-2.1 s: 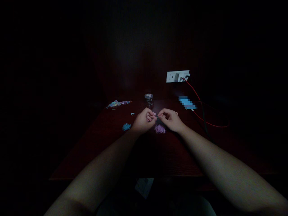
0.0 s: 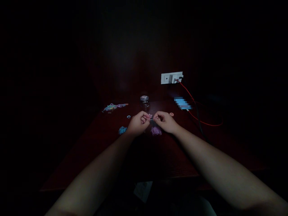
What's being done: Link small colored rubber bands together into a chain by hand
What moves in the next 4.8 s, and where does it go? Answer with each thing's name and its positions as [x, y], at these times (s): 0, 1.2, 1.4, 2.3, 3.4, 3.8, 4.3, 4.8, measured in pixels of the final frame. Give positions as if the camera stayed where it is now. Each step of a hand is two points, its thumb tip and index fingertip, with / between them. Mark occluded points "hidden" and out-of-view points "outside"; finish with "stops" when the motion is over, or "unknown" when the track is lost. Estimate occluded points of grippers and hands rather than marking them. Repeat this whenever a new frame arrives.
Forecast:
left hand: [150, 120]/[149, 118] [111, 117]/[110, 114] [111, 117]/[109, 114] [112, 117]/[113, 115] [152, 116]/[148, 106] [153, 118]/[151, 107] [153, 118]/[151, 110] [152, 118]/[151, 112]
right hand: [153, 120]/[154, 121] [154, 118]/[155, 120] [154, 118]/[155, 120] [154, 119]/[154, 120] [154, 116]/[154, 113] [154, 116]/[154, 115] [155, 117]/[155, 117] [155, 118]/[155, 117]

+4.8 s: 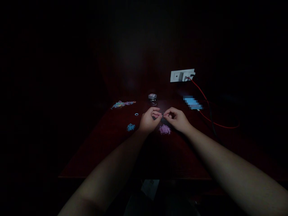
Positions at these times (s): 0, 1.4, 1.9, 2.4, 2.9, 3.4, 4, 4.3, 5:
left hand: [161, 116]/[160, 110] [162, 117]/[162, 115] [162, 116]/[162, 116] [163, 117]/[163, 117] [162, 116]/[162, 117] stops

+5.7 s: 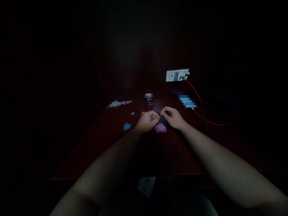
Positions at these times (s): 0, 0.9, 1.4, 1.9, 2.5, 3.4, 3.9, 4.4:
light blue paper clip: [160, 116] [159, 118] [159, 117] [159, 116] [154, 120] hidden hidden hidden
left hand: [159, 119]/[158, 120] [158, 119]/[157, 120] [157, 119]/[157, 120] [157, 119]/[157, 120] [152, 121]/[153, 120] [144, 119]/[142, 124] [121, 109]/[124, 108] [121, 108]/[123, 108]

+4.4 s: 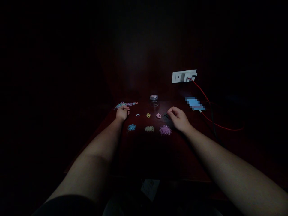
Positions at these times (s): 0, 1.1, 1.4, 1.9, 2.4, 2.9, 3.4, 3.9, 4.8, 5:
left hand: [127, 109]/[129, 109] [134, 106]/[134, 104] [133, 104]/[133, 103] [133, 105]/[133, 105] [133, 105]/[132, 106] [130, 108]/[130, 108] [162, 118]/[158, 119] [131, 122]/[130, 124] [132, 126]/[129, 129] [130, 121]/[129, 122]
right hand: [168, 112]/[169, 115] [168, 113]/[169, 116] [169, 113]/[169, 116] [170, 113]/[170, 116] [172, 115]/[173, 117] [169, 117]/[170, 119] [162, 118]/[160, 117] [161, 121]/[161, 122] stops

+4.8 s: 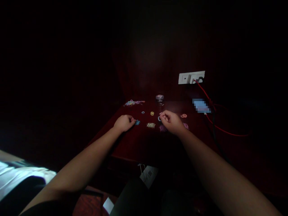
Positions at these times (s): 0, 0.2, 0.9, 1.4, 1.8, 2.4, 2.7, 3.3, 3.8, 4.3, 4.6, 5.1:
light blue rubber band: [160, 119] [160, 119] [159, 119] [161, 117] [159, 116] [145, 107] [143, 112] stops
left hand: [136, 120]/[134, 123] [135, 116]/[134, 118] [144, 117]/[145, 116] [161, 115]/[160, 117] [160, 115]/[160, 115] [146, 108]/[146, 107] [141, 111]/[141, 110] [144, 110]/[144, 110] [138, 107]/[140, 107] [141, 104]/[142, 103] [142, 102]/[141, 104] [149, 105]/[150, 106]
right hand: [161, 118]/[161, 119] [160, 118]/[161, 119] [160, 118]/[160, 120] [162, 117]/[161, 118] [160, 118]/[161, 117] [164, 115]/[166, 117] [166, 115]/[168, 117] [165, 115]/[167, 117] [166, 114]/[168, 117] [166, 113]/[168, 116] stops

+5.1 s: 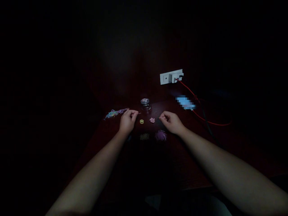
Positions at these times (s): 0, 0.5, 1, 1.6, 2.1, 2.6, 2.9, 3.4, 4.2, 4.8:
purple paper clip: [140, 113] [155, 125] [155, 124] [156, 124] [156, 126] stops
left hand: [137, 113]/[138, 114] [152, 124]/[154, 124] [153, 124]/[155, 124] [154, 125]/[155, 124] [154, 126]/[155, 126] [153, 127]/[153, 128] [154, 127]/[153, 128] [154, 127]/[154, 127] [154, 127]/[156, 127] [153, 128]/[153, 129]
right hand: [160, 118]/[162, 121] [163, 115]/[162, 119] [157, 126]/[158, 128] [157, 125]/[160, 128] [157, 125]/[159, 128] [157, 125]/[160, 129] [157, 125]/[160, 129] [157, 125]/[160, 129] [157, 125]/[160, 129] [157, 125]/[158, 127]

